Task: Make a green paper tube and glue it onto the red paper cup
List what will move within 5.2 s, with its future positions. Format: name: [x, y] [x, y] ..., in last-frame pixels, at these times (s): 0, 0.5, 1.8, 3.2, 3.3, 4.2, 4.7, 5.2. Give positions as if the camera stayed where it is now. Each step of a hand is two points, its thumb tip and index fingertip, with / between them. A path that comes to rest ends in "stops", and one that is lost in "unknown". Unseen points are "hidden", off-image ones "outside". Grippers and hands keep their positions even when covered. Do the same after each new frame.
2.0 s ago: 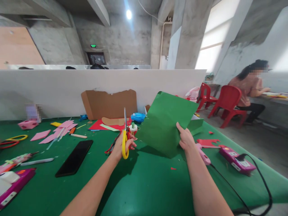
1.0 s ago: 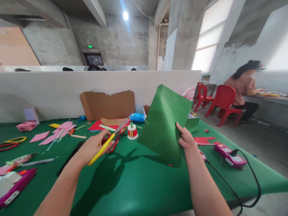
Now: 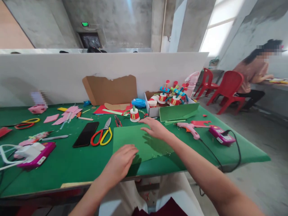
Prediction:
green paper sheet: [139, 143] [140, 141] [138, 133] [137, 133] [138, 133] stops
left hand: [133, 155]/[139, 152] [142, 159]/[145, 158] [142, 148]/[142, 151] [141, 145]/[139, 148] [141, 146]/[140, 149] [141, 146]/[139, 148] [142, 145]/[141, 147] [110, 142]/[114, 140]
right hand: [141, 129]/[137, 124] [149, 149]/[145, 147] [147, 150]/[147, 148] [162, 142]/[162, 143] [161, 142]/[162, 144] [163, 144]/[163, 143] [143, 155]/[140, 139] [136, 168]/[136, 145]

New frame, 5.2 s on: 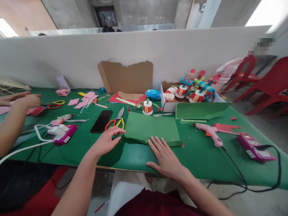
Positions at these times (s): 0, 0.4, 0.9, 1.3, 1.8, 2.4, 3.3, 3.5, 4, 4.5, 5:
left hand: [122, 135]/[126, 133] [125, 139]/[126, 142] [125, 138]/[121, 142] [123, 139]/[122, 143] [138, 143]/[138, 136] [128, 152]/[122, 137] [155, 166]/[150, 143] [155, 165]/[150, 143] [156, 163]/[153, 145] [159, 162]/[158, 147] [155, 161]/[156, 147]

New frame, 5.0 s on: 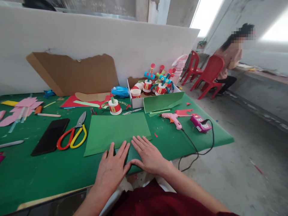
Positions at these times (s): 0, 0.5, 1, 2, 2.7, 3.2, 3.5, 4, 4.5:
right hand: [129, 163]/[131, 141] [139, 156]/[138, 137] [160, 137]/[160, 140] [164, 163]/[165, 144] [147, 136]/[146, 137] [147, 136]/[148, 138] [148, 133]/[148, 138] [181, 146]/[178, 151] [123, 164]/[127, 141]

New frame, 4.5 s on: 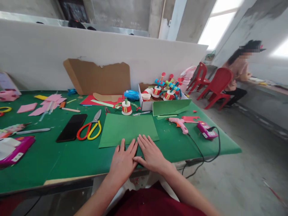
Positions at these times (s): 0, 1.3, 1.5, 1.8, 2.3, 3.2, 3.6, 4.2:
left hand: [137, 156]/[138, 142] [120, 160]/[116, 141] [112, 160]/[108, 143] [110, 155]/[107, 143] [116, 156]/[127, 142] [115, 150]/[122, 139] [92, 114]/[96, 112] [112, 109]/[110, 107]
right hand: [132, 160]/[136, 139] [150, 154]/[150, 137] [152, 154]/[152, 137] [153, 152]/[155, 136] [129, 161]/[129, 142] [135, 136]/[131, 129] [121, 135]/[118, 135] [117, 142]/[119, 139]

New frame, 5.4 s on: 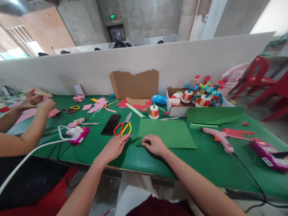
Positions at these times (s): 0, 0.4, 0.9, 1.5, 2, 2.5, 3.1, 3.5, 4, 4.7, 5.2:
red utility knife: [129, 137] [131, 141] [128, 145] [128, 146] [128, 146] [130, 146] [131, 148] [135, 148] [137, 150] [142, 150] [144, 151]
left hand: [124, 141]/[130, 135] [124, 145]/[131, 139] [125, 146]/[131, 143] [124, 147]/[131, 143] [123, 148]/[130, 144] [125, 147]/[132, 143] [126, 148]/[132, 144] [128, 149]/[134, 145] [131, 149]/[136, 145] [135, 150]/[140, 146] [136, 149]/[141, 146]
right hand: [142, 143]/[142, 145] [142, 144]/[143, 145] [142, 143]/[138, 144] [142, 144]/[138, 143] [141, 144]/[138, 143] [145, 143]/[141, 143] [145, 143]/[140, 141] [146, 143]/[141, 139] [152, 143]/[147, 144] [151, 143]/[146, 143] [161, 143]/[156, 143]

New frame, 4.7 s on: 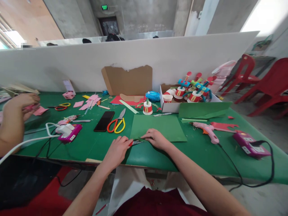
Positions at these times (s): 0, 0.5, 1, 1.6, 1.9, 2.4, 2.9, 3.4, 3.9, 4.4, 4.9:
red utility knife: [132, 143] [134, 143] [135, 144] [140, 144] [142, 144] [137, 144] [140, 143] [141, 145] [144, 145] [148, 145] [148, 146]
left hand: [129, 145]/[133, 141] [130, 144]/[134, 141] [132, 145]/[136, 143] [136, 145]/[139, 145] [138, 145]/[141, 146] [134, 146]/[137, 146] [135, 145]/[139, 144] [137, 146]/[141, 145] [140, 146]/[144, 145] [144, 147]/[147, 145] [143, 148]/[148, 145]
right hand: [145, 138]/[140, 138] [154, 138]/[150, 138] [154, 138]/[149, 138] [154, 138]/[149, 139] [154, 138]/[149, 139] [157, 140]/[152, 139] [158, 140]/[152, 141] [158, 140]/[152, 141] [158, 140]/[151, 141] [157, 140]/[151, 141] [164, 142]/[158, 140]

